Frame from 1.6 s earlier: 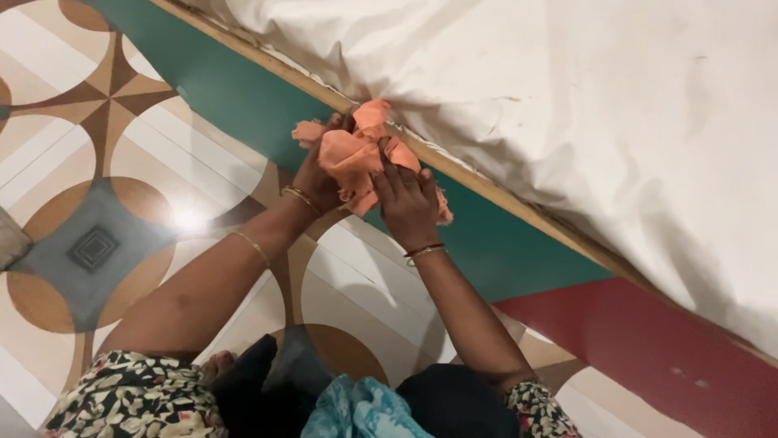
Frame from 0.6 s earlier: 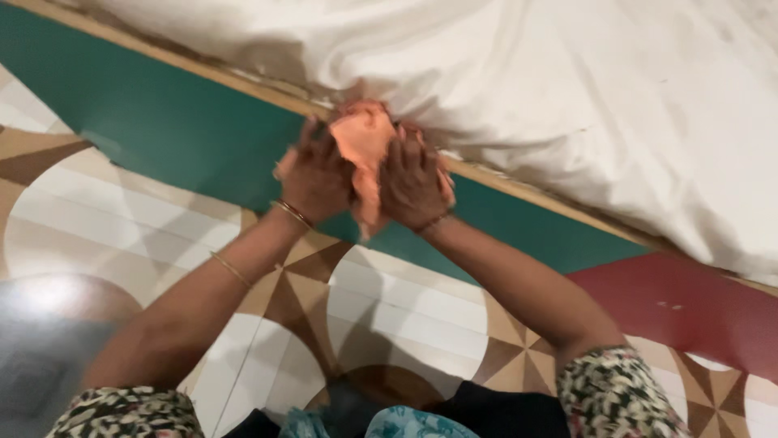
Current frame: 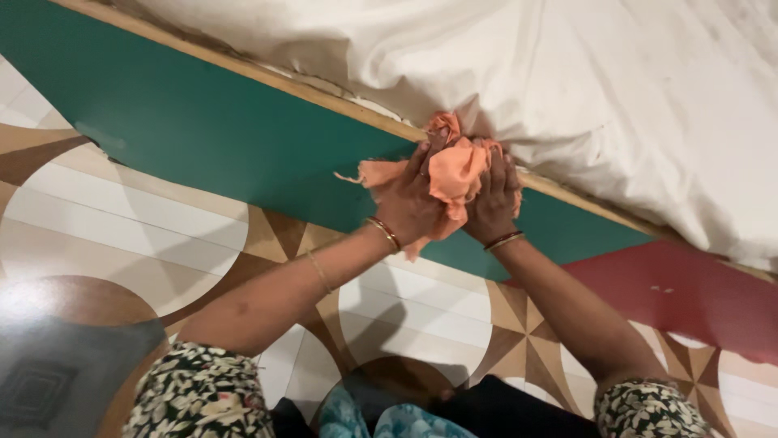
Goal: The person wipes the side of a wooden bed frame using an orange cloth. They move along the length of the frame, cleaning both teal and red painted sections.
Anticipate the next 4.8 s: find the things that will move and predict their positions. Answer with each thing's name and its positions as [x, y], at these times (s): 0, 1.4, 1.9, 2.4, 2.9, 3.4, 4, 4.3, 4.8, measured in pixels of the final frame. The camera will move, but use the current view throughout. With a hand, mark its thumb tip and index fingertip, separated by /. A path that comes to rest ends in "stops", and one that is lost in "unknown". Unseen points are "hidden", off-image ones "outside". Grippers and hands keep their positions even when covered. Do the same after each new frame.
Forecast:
orange cloth: [452, 174] [304, 198] [361, 251] [419, 239] [441, 232] [445, 238] [457, 242] [455, 243] [338, 154]
left hand: [459, 198]/[469, 153] [334, 218]/[327, 193] [378, 265]/[369, 252] [449, 254]/[440, 243] [454, 230]/[453, 210] [469, 241]/[467, 219] [452, 251]/[464, 233] [441, 244]/[462, 232] [326, 167]/[342, 133]
right hand: [446, 186]/[466, 151] [323, 200]/[307, 183] [377, 253]/[362, 236] [442, 247]/[433, 227] [471, 235]/[470, 226] [470, 247]/[465, 239] [457, 236]/[471, 231] [468, 235]/[482, 233] [381, 183]/[374, 161]

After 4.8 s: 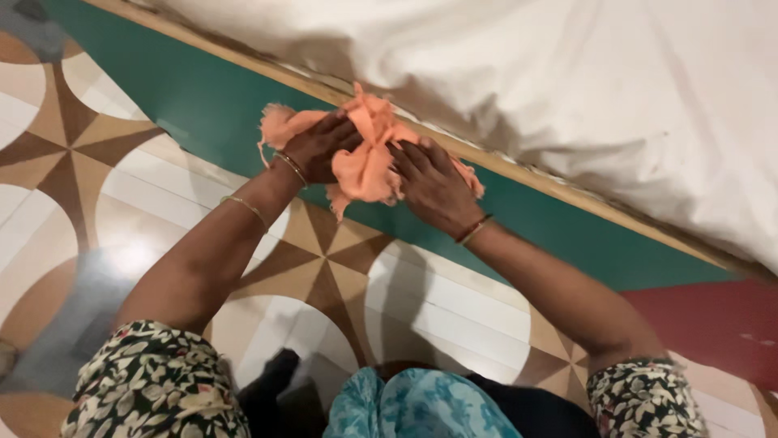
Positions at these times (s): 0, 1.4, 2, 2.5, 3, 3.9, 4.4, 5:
orange cloth: [365, 152] [203, 156] [352, 229] [406, 174] [346, 218] [391, 198] [436, 209] [466, 247]
left hand: [356, 164]/[373, 131] [254, 179]/[247, 161] [325, 243]/[342, 213] [362, 176]/[369, 139] [321, 232]/[344, 205] [382, 200]/[387, 167] [449, 235]/[437, 183] [451, 254]/[470, 226]
right hand: [403, 184]/[397, 161] [212, 159]/[189, 140] [382, 229]/[374, 218] [390, 183]/[391, 171] [373, 230]/[365, 217] [416, 206]/[408, 186] [462, 219]/[463, 198] [498, 264]/[493, 255]

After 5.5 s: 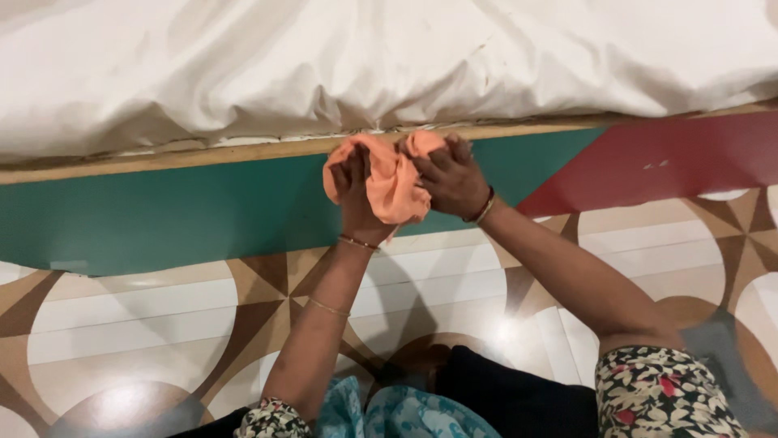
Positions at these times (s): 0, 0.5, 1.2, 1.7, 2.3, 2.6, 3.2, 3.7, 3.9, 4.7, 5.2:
orange cloth: [389, 178] [428, 233] [480, 193] [473, 220] [532, 208] [479, 243] [298, 266] [208, 206] [177, 192] outside [102, 263]
left hand: [402, 188]/[383, 151] [405, 235]/[412, 207] [470, 197]/[469, 167] [461, 228]/[467, 201] [514, 199]/[534, 177] [445, 248]/[459, 233] [285, 274]/[276, 252] [275, 198]/[232, 181] [254, 182]/[207, 158] [54, 194]/[12, 189] [170, 228]/[144, 229]
right hand: [417, 184]/[410, 169] [454, 225]/[440, 217] [496, 185]/[493, 163] [511, 214]/[492, 206] [542, 206]/[543, 193] [507, 242]/[493, 235] [330, 268]/[298, 255] [292, 205]/[279, 199] [280, 203]/[273, 195] outside [120, 267]/[90, 252]

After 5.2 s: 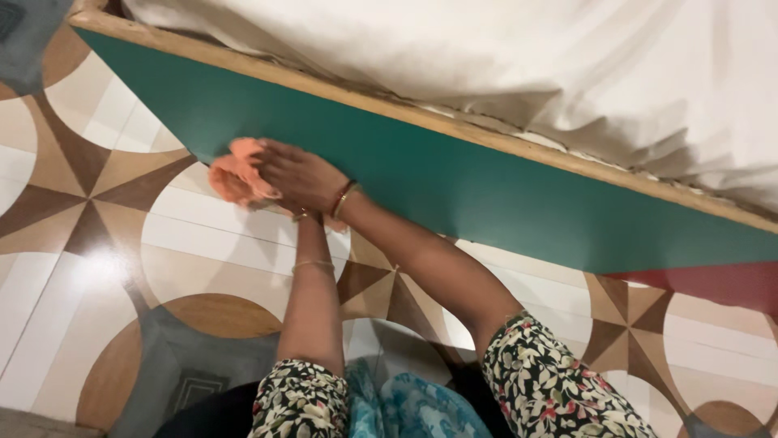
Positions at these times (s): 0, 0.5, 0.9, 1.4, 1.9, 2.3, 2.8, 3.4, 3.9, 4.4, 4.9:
orange cloth: [246, 174] [369, 228] [445, 155] [424, 198] [405, 239] [566, 191] [507, 210] [538, 214] [556, 218] [486, 254] [631, 207]
left hand: [303, 160]/[279, 152] [405, 225]/[384, 212] [522, 198]/[509, 161] [487, 228]/[470, 196] [445, 255]/[433, 242] [552, 207]/[542, 188] [519, 229]/[516, 184] [515, 212]/[519, 189] [532, 199]/[540, 183] [474, 249]/[477, 239] [586, 224]/[601, 202]
right hand: [275, 188]/[255, 164] [406, 228]/[392, 214] [531, 200]/[525, 186] [492, 228]/[483, 220] [457, 241]/[448, 229] [581, 209]/[577, 205] [526, 229]/[522, 210] [563, 218]/[559, 210] [581, 200]/[580, 191] [518, 247]/[511, 236] [646, 213]/[661, 204]

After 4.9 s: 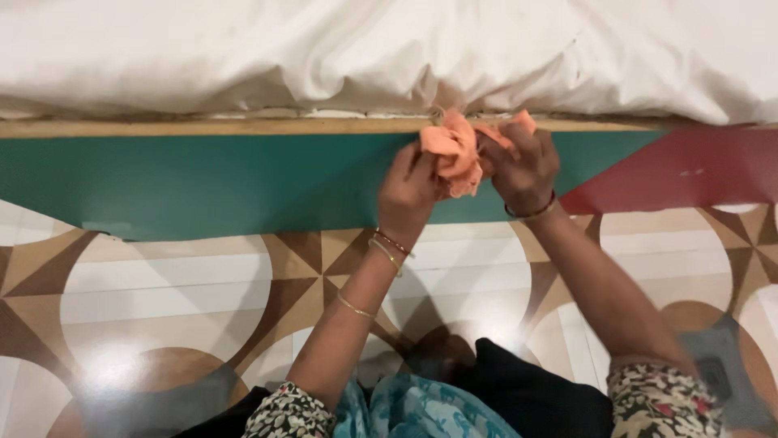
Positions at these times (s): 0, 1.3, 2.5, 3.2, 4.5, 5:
orange cloth: [459, 152] [489, 170] [507, 193] [528, 183] [670, 166] [507, 231]
left hand: [431, 180]/[432, 155] [485, 179]/[469, 147] [479, 205]/[487, 193] [518, 200]/[521, 174] [587, 177]/[613, 156] [479, 238]/[498, 220]
right hand: [477, 154]/[478, 141] [496, 167]/[518, 139] [497, 186]/[504, 171] [516, 185]/[530, 161] [561, 179]/[572, 167] [503, 222]/[503, 217]

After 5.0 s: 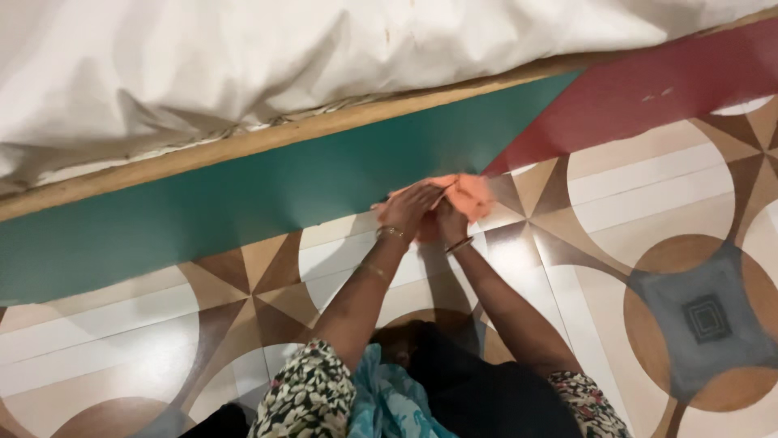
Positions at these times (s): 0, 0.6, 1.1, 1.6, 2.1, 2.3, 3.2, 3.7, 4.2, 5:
orange cloth: [452, 197] [446, 121] [396, 206] [303, 173] [314, 229] [296, 233] [180, 259] [108, 253] [104, 245] [180, 227]
left hand: [422, 212]/[440, 188] [393, 159]/[396, 131] [362, 234]/[362, 219] [282, 201]/[270, 171] [295, 252]/[281, 224] [293, 262]/[270, 237] [192, 243]/[146, 235] [139, 236]/[65, 229] [140, 243]/[126, 227] [201, 228]/[167, 202]
right hand: [447, 187]/[448, 180] [427, 134]/[432, 113] [404, 214]/[399, 198] [308, 194]/[286, 153] [327, 221]/[308, 215] [308, 229]/[297, 228] [216, 258]/[163, 266] [151, 247]/[89, 253] [141, 241]/[82, 254] [221, 225]/[188, 217]

